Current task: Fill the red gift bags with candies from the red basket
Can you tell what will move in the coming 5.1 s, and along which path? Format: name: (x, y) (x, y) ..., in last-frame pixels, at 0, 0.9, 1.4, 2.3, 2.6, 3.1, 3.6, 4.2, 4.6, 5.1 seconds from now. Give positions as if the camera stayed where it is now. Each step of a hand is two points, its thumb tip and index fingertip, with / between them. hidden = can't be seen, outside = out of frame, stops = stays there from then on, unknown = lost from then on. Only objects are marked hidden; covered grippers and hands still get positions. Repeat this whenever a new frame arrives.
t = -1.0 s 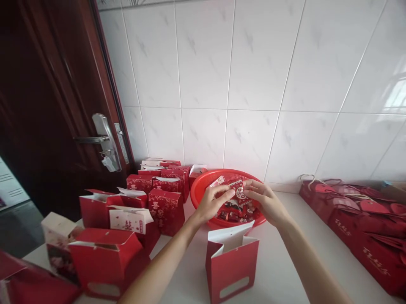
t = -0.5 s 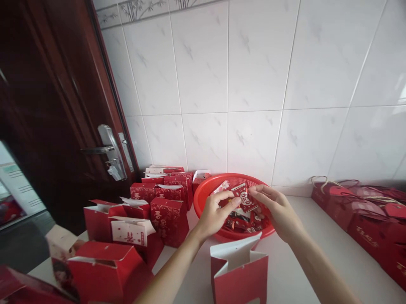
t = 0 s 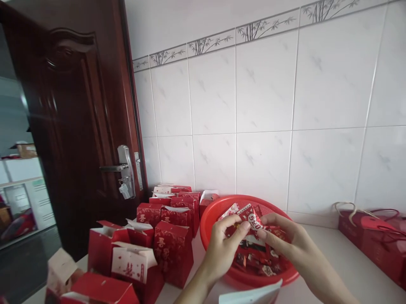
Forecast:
red gift bag with oval window: (251, 297) (251, 297) (251, 297) outside outside outside outside outside outside outside
bunch of red candy packets: (246, 225) (254, 230) (258, 228) (285, 273) (286, 270) (280, 293) (277, 289) (272, 281) (268, 296) hidden
left hand: (249, 221)/(250, 230) (249, 224)/(250, 237) (251, 232)/(243, 198) outside outside outside/(265, 301) outside/(263, 297) outside/(264, 289) outside/(259, 293) outside/(259, 256)
right hand: (257, 226)/(255, 227) (265, 222)/(267, 227) (276, 223)/(276, 221) (309, 262)/(303, 249) (308, 259)/(304, 249) (298, 300)/(292, 287) (289, 295)/(278, 281) (276, 292)/(266, 284) (269, 301)/(261, 292) (267, 253)/(268, 263)

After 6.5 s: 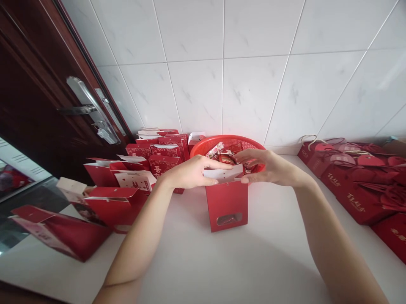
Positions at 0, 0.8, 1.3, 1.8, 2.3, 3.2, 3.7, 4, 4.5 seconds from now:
red gift bag with oval window: (227, 202) (226, 197) (236, 200) (240, 210) (239, 217) (227, 215) (244, 234) (247, 230) (248, 236)
left hand: (218, 182)/(234, 167) (214, 178)/(227, 170) (223, 178)/(237, 167) (232, 187)/(235, 186) (233, 189)/(235, 190) (219, 191)/(221, 193) (235, 202)/(236, 205) (236, 199)/(238, 203) (238, 207)/(236, 213)
right hand: (239, 181)/(231, 161) (237, 176)/(238, 177) (243, 173)/(244, 172) (252, 178)/(252, 179) (255, 189)/(250, 193) (239, 193)/(235, 195) (258, 218)/(252, 214) (262, 220)/(255, 208) (291, 234)/(275, 220)

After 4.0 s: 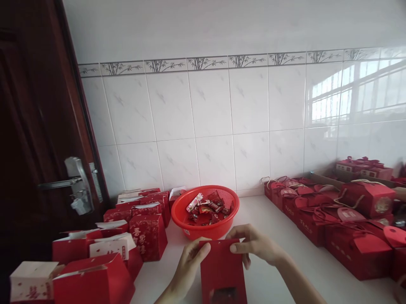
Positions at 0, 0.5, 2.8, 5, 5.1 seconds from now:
red gift bag with oval window: (223, 273) (225, 280) (222, 270) (333, 191) hidden
left hand: (212, 242)/(216, 249) (213, 248)/(215, 261) (208, 274)/(216, 273) (222, 287)/(228, 286) (222, 289)/(230, 289)
right hand: (229, 252)/(228, 248) (253, 262)/(247, 257) outside (322, 167)/(335, 168) (301, 179)/(307, 179)

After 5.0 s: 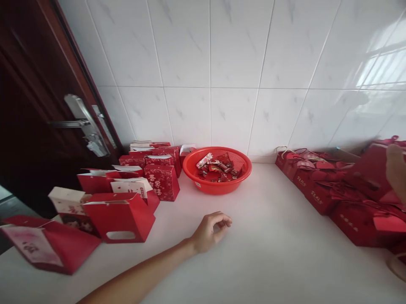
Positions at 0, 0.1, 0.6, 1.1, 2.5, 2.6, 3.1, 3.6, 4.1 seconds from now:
red gift bag with oval window: (119, 218) (119, 218) (119, 218) (149, 219) (213, 213) stops
red and yellow snack packet: hidden hidden hidden hidden hidden hidden (219, 164) (210, 160) (212, 162)
left hand: (226, 228)/(232, 228) (227, 230)/(234, 231) (133, 190)/(148, 178) (150, 191)/(151, 190) (213, 185)/(217, 180) (208, 174)/(214, 176) (220, 165)/(218, 159) (211, 155)/(209, 158) (213, 156)/(210, 160)
right hand: (375, 141)/(387, 144) (343, 150)/(346, 152) outside (209, 247)/(205, 229) (228, 174)/(231, 172) (230, 175)/(232, 173) (221, 158)/(218, 162) (226, 165)/(226, 164) (226, 187)/(214, 184)

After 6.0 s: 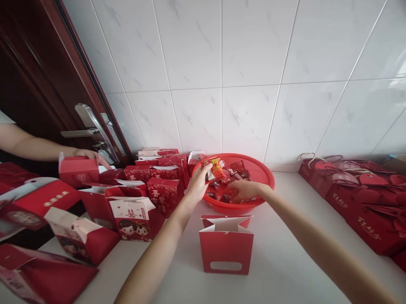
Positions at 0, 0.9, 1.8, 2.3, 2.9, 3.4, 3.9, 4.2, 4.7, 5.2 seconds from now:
red gift bag with oval window: (226, 246) (226, 246) (226, 246) (226, 246) (226, 246) (226, 246) (226, 246) (223, 242) (223, 231) (222, 234)
red and yellow snack packet: (216, 169) hidden (216, 169) (210, 168) (224, 177) (214, 205) (202, 238) (204, 219) (207, 205) (239, 198)
small red wrapped candy: hidden (235, 182) (240, 207) (232, 220) hidden hidden hidden hidden hidden hidden
red and white candy packet: hidden hidden hidden hidden hidden (236, 188) (237, 219) (237, 208) hidden hidden
right hand: (234, 201)/(226, 199) (232, 183)/(229, 181) (243, 207)/(240, 194) (239, 222)/(234, 225) (238, 192)/(238, 172) (245, 193)/(242, 182) (246, 220)/(236, 215) (240, 209)/(234, 209) (240, 192)/(239, 193) (238, 192)/(241, 190)

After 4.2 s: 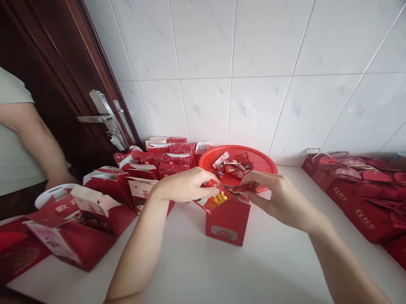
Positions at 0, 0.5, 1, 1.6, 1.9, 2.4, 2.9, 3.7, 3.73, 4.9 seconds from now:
red gift bag with oval window: (227, 219) (228, 209) (228, 209) (229, 207) (230, 208) (230, 208) (230, 207) (230, 209) stops
red and yellow snack packet: (213, 197) (214, 186) (245, 179) (251, 167) (242, 171) (236, 187) hidden hidden hidden hidden
left hand: (224, 194)/(213, 199) (226, 179)/(221, 184) (239, 177)/(244, 174) (224, 186)/(227, 183) (225, 195)/(227, 180) (224, 195)/(232, 180) (224, 194)/(232, 180) (227, 194)/(234, 182) (227, 195)/(234, 183) (228, 198)/(235, 183)
right hand: (245, 191)/(239, 191) (246, 175)/(244, 177) (245, 174)/(247, 173) (257, 162)/(264, 166) (247, 166)/(256, 172) (238, 185)/(241, 186) (238, 184)/(234, 185) (240, 183)/(234, 186) (240, 184)/(233, 188) (234, 197)/(236, 195)

